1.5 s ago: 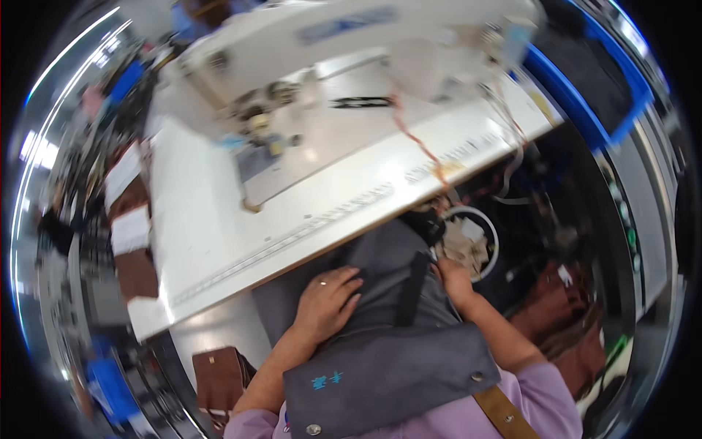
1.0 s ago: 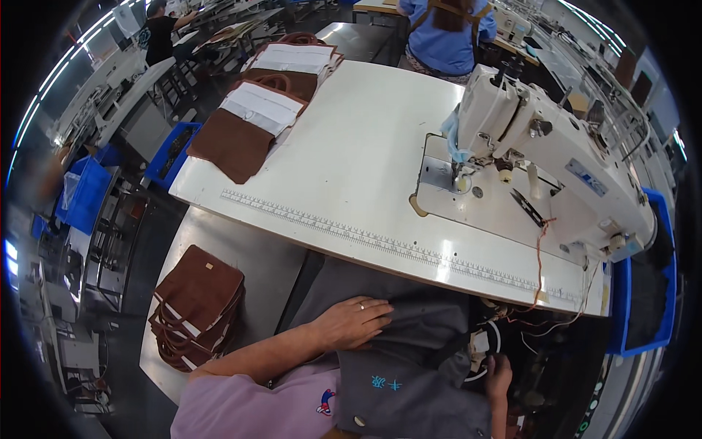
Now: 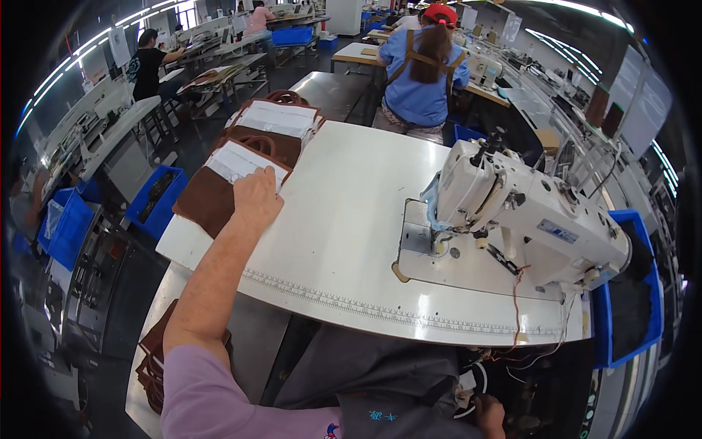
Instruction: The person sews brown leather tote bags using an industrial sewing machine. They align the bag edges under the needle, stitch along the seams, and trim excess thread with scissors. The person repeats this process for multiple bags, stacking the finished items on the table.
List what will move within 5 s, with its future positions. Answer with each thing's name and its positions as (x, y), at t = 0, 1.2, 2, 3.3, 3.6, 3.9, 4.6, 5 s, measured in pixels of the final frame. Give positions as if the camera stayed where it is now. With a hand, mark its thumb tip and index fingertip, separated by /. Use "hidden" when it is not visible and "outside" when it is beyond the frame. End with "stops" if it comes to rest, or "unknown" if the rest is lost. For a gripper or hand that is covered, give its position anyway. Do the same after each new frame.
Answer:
brown tote bag panel with handle and gold label: (227, 184) (274, 260) (117, 246) (371, 296) (379, 292) (376, 281) (386, 271) (392, 266)
brown tote bag panel with handle and gold label: hidden (210, 242) (241, 151) (258, 168) stops
left hand: (276, 196)/(268, 182) (293, 212)/(282, 212) (65, 269)/(70, 263) (326, 279)/(328, 250) (412, 298)/(413, 278) (409, 277)/(409, 262) (416, 261)/(415, 253) (418, 269)/(422, 253)
right hand: (476, 400)/(479, 395) (344, 253)/(342, 245) (274, 144)/(284, 117) (459, 287)/(460, 274) (489, 268)/(495, 251) (493, 264)/(499, 250) (436, 280)/(436, 270) (436, 276)/(434, 266)

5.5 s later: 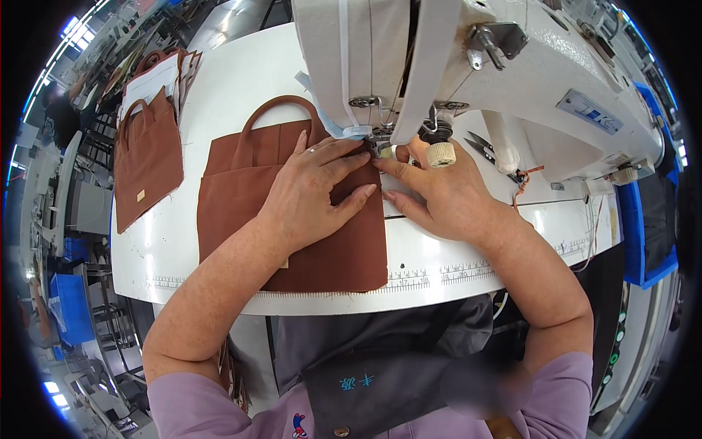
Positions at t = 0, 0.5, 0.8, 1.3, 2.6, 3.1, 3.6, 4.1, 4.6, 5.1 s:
brown tote bag panel with handle and gold label: (292, 209) (291, 202) (291, 201) (292, 198) (290, 199) (290, 194) (284, 192) (286, 189) stops
left hand: (364, 190)/(362, 156) (361, 181)/(360, 147) (364, 181)/(360, 148) (363, 178)/(360, 146) (357, 182)/(357, 149) (361, 171)/(354, 141) (356, 170)/(354, 142) (361, 165)/(356, 141) (353, 198)/(347, 171) (352, 249)/(360, 189)
right hand: (391, 196)/(382, 164) (392, 192)/(383, 156) (395, 180)/(398, 155) (449, 107)/(426, 129) (447, 104)/(418, 131) (404, 154)/(406, 154) (408, 162)/(394, 148) (403, 167)/(408, 160) (402, 182)/(395, 169) (393, 201)/(381, 179)

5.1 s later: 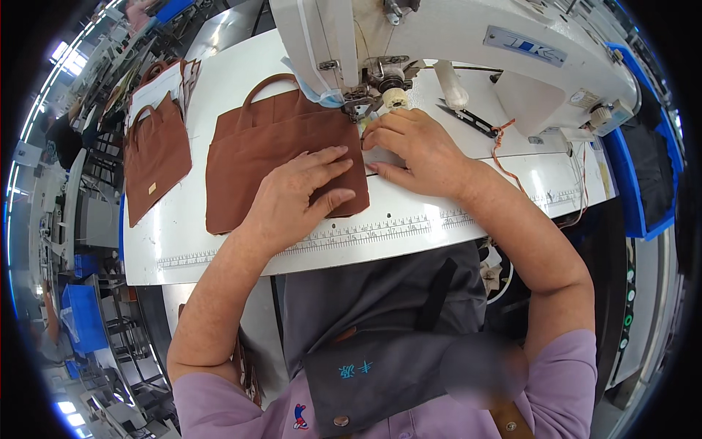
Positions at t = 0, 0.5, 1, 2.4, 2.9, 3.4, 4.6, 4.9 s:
left hand: (346, 212)/(348, 157) (332, 169)/(332, 147) (271, 216)/(303, 153) (229, 131)/(222, 144) (225, 133)/(216, 143) (245, 133)/(238, 122) (345, 178)/(353, 145) (347, 174)/(356, 142)
right hand: (380, 168)/(367, 148) (376, 171)/(360, 150) (369, 183)/(358, 153) (382, 202)/(365, 193) (380, 206)/(363, 197) (369, 199)/(362, 180) (389, 197)/(383, 187) (389, 192)/(381, 182)

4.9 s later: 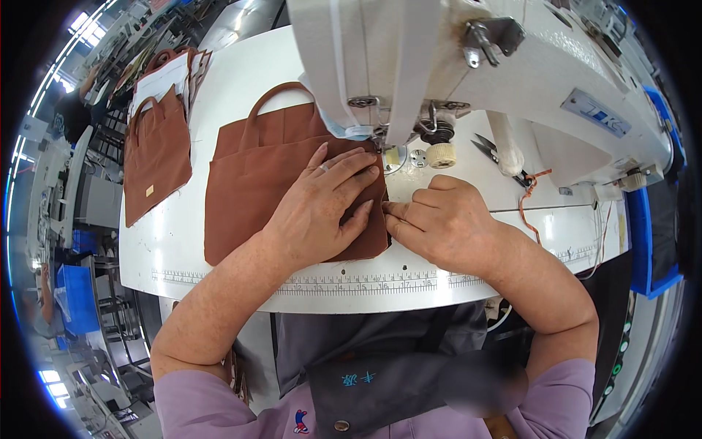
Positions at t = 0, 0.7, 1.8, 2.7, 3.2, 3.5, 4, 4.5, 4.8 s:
brown tote bag panel with handle and gold label: (293, 187) (292, 160) (297, 163) (292, 160) (297, 165) stops
left hand: (361, 205)/(375, 170) (360, 177)/(371, 145) (364, 226)/(369, 217) (358, 215)/(351, 204) (352, 201)/(354, 192) (326, 165)/(331, 151) (331, 189)/(355, 161) (318, 191)/(356, 165) (326, 211)/(364, 186)
right hand: (405, 232)/(399, 222) (402, 208)/(394, 194) (405, 217)/(410, 208) (384, 202)/(388, 194) (383, 189)/(383, 182) (389, 198)/(388, 177) (379, 218)/(379, 208) (392, 221)/(386, 208) (399, 232)/(400, 225)

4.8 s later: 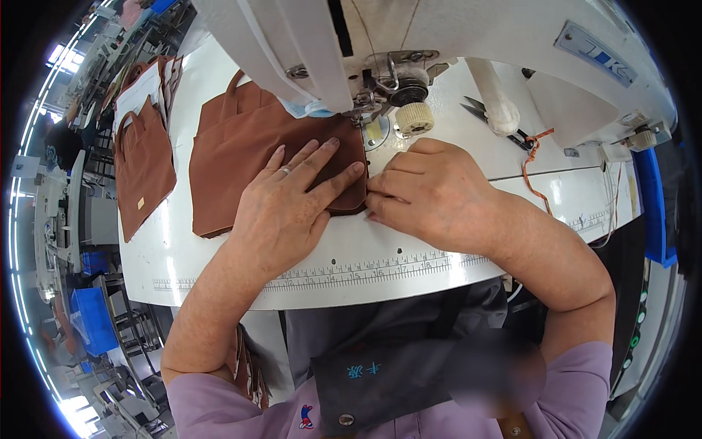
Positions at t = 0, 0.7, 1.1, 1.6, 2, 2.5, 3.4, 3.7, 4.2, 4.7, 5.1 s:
brown tote bag panel with handle and gold label: (275, 157) (278, 158) (276, 157) (272, 153) (270, 153) (274, 155) (262, 126) (261, 120) (257, 118) (263, 197) (258, 189)
left hand: (312, 198)/(349, 167) (339, 217)/(356, 201) (338, 211)/(355, 202) (349, 215)/(349, 205) (347, 202)/(350, 183) (339, 214)/(355, 199) (334, 168)/(356, 145) (331, 153)/(349, 130) (331, 145)/(354, 125) (334, 185)/(352, 142) (324, 186)/(349, 142)
right hand: (391, 213)/(392, 205) (406, 211)/(412, 207) (395, 209)/(404, 198) (384, 208)/(378, 193) (378, 197)/(377, 187) (393, 208)/(383, 196) (387, 172)/(375, 148) (387, 173)/(375, 140) (387, 173)/(377, 142) (383, 171)/(375, 140) (380, 172)/(373, 141)

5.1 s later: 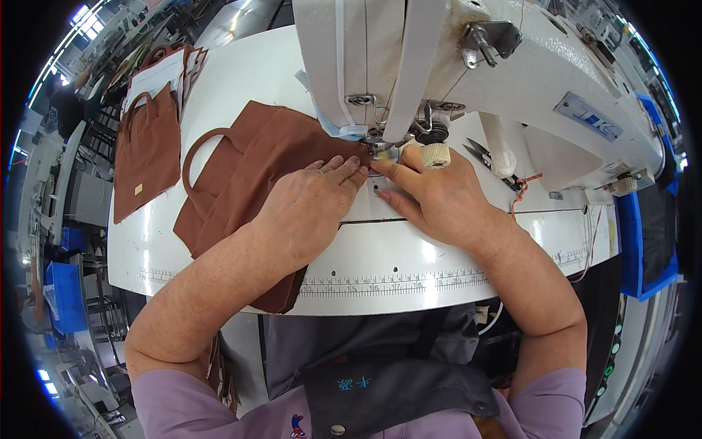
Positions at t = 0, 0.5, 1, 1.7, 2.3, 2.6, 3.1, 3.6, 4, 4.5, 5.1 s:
brown tote bag panel with handle and gold label: (267, 195) (281, 220) (291, 235) (308, 241) (307, 246) (305, 244) (309, 244) stops
left hand: (329, 202)/(358, 165) (359, 202)/(363, 161) (364, 236)/(372, 181) (373, 334)/(376, 246) (345, 308)/(358, 265) (308, 300)/(317, 256) (355, 336)/(351, 265) (350, 322)/(373, 279) (341, 320)/(361, 301) (339, 315)/(351, 305) (335, 326)/(352, 313)
right hand: (383, 197)/(380, 168) (390, 192)/(392, 171) (392, 186)/(392, 165) (418, 312)/(427, 300) (366, 317)/(353, 314) (358, 311)/(343, 317) (353, 323)/(341, 333) (355, 325)/(344, 332) (352, 327)/(342, 333) (353, 330)/(344, 332) (359, 331)/(356, 339)

